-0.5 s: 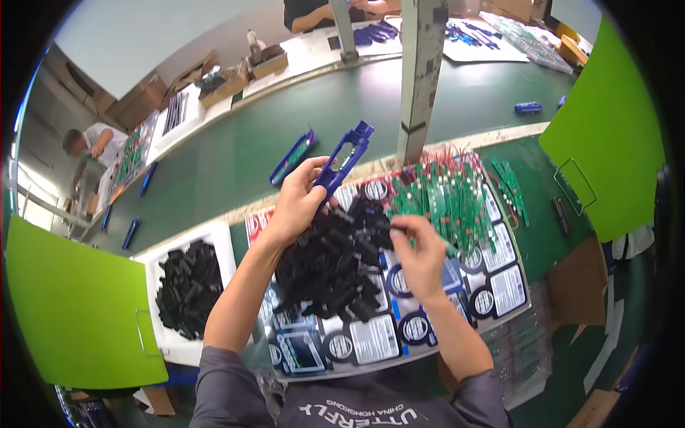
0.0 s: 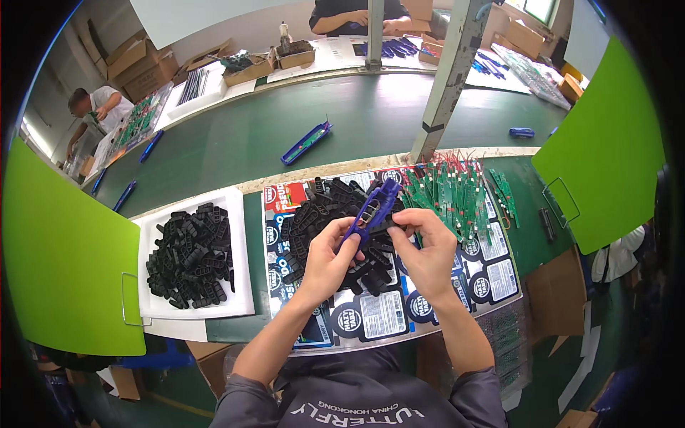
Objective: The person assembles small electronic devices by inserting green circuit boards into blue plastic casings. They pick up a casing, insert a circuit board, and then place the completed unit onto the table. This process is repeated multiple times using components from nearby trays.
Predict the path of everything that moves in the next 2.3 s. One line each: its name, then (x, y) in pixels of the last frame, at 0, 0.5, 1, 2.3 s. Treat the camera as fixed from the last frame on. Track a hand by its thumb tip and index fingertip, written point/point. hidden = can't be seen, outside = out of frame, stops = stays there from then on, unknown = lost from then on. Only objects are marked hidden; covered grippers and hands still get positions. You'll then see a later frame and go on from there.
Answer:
blue plastic casing: (370, 216) (370, 230) (344, 234) (347, 226)
black plastic insert: (386, 223) (376, 227) (342, 233) (348, 216)
left hand: (357, 236)/(360, 221) (358, 243)/(358, 234) (334, 246)/(336, 243) (324, 228)/(348, 221)
right hand: (395, 227)/(395, 217) (379, 226)/(405, 196) (429, 202)/(432, 196) (360, 231)/(362, 210)

